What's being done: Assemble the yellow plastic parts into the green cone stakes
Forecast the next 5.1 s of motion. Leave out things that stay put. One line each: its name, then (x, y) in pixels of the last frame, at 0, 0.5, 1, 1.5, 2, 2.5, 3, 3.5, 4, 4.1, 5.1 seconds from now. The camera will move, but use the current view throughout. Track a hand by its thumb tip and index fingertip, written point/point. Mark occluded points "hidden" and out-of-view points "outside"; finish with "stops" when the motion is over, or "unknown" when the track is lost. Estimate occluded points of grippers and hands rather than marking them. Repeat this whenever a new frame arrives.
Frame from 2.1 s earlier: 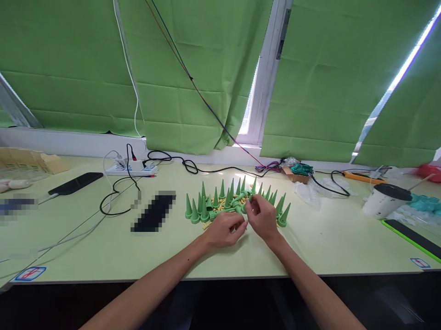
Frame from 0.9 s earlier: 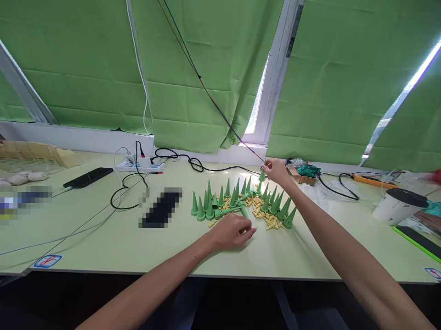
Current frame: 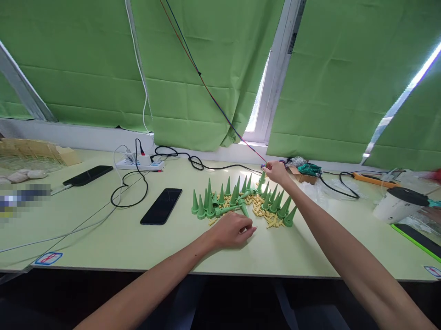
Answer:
green cone stake: (249, 184) (249, 184) (249, 184) (250, 176) (246, 198) (242, 204) (241, 209) (240, 209) (240, 209) (239, 209) hidden
left hand: (254, 229)/(243, 235) (254, 229)/(243, 236) (253, 229)/(242, 236) (252, 222)/(242, 230) (249, 209)/(246, 203) (247, 211)/(239, 215) (244, 215)/(237, 218) (244, 214)/(238, 217) (244, 214)/(240, 217) (243, 213)/(239, 216) (245, 205)/(243, 209)
right hand: (263, 168)/(265, 172) (263, 164)/(263, 163) (252, 174)/(250, 177) (256, 166)/(255, 169) (247, 181)/(252, 190) (247, 182)/(251, 193) (252, 204)/(246, 201) (252, 204)/(246, 200) (253, 201)/(246, 201) (252, 199)/(246, 198) (250, 194)/(247, 196)

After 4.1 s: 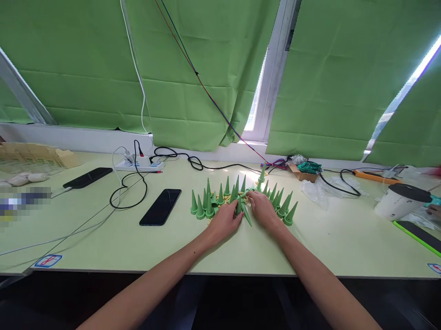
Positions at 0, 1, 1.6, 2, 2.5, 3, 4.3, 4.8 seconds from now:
left hand: (242, 213)/(238, 215) (244, 205)/(242, 209) (241, 202)/(242, 208) (241, 203)/(242, 210) (238, 201)/(240, 206) (244, 207)/(241, 198) (235, 194)/(234, 200) (235, 194)/(235, 200)
right hand: (251, 198)/(245, 198) (249, 193)/(246, 196) (248, 195)/(247, 195) (245, 196)/(248, 204) (242, 199)/(243, 205) (251, 192)/(250, 198) (241, 197)/(241, 201) (239, 199)/(240, 205)

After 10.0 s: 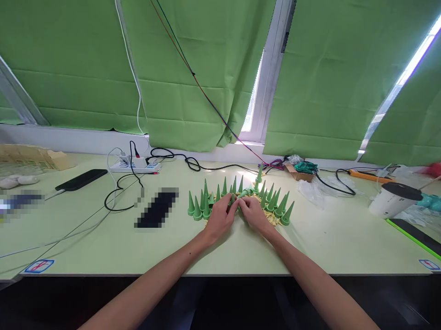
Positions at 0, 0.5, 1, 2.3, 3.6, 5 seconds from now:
left hand: (237, 201)/(237, 205) (238, 204)/(239, 206) (238, 202)/(236, 207) (240, 203)/(238, 195) (242, 200)/(236, 208) (237, 197)/(236, 208)
right hand: (239, 200)/(247, 209) (239, 201)/(247, 211) (239, 201)/(247, 210) (244, 192)/(247, 206) stops

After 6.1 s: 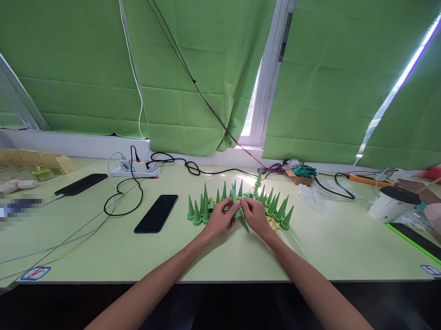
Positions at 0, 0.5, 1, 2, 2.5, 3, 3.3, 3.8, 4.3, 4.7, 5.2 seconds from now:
left hand: (240, 203)/(234, 211) (241, 207)/(239, 211) (239, 205)/(236, 202) (242, 207)/(236, 211) (240, 208)/(238, 207) (240, 210)/(238, 202) (237, 203)/(234, 208) (235, 199)/(239, 218) (238, 201)/(238, 213) (239, 202)/(235, 213) (242, 209)/(235, 214)

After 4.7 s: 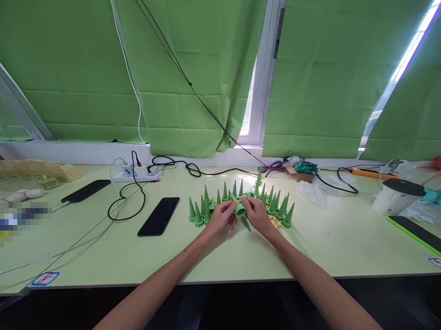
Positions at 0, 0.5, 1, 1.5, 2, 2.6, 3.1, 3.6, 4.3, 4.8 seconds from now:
left hand: (239, 202)/(236, 212) (242, 208)/(236, 214) (241, 212)/(240, 214) (238, 208)/(235, 204) (239, 200)/(238, 212) (242, 205)/(237, 212) (244, 210)/(241, 206) (240, 211)/(241, 204) (237, 199)/(238, 213) (238, 200)/(236, 210)

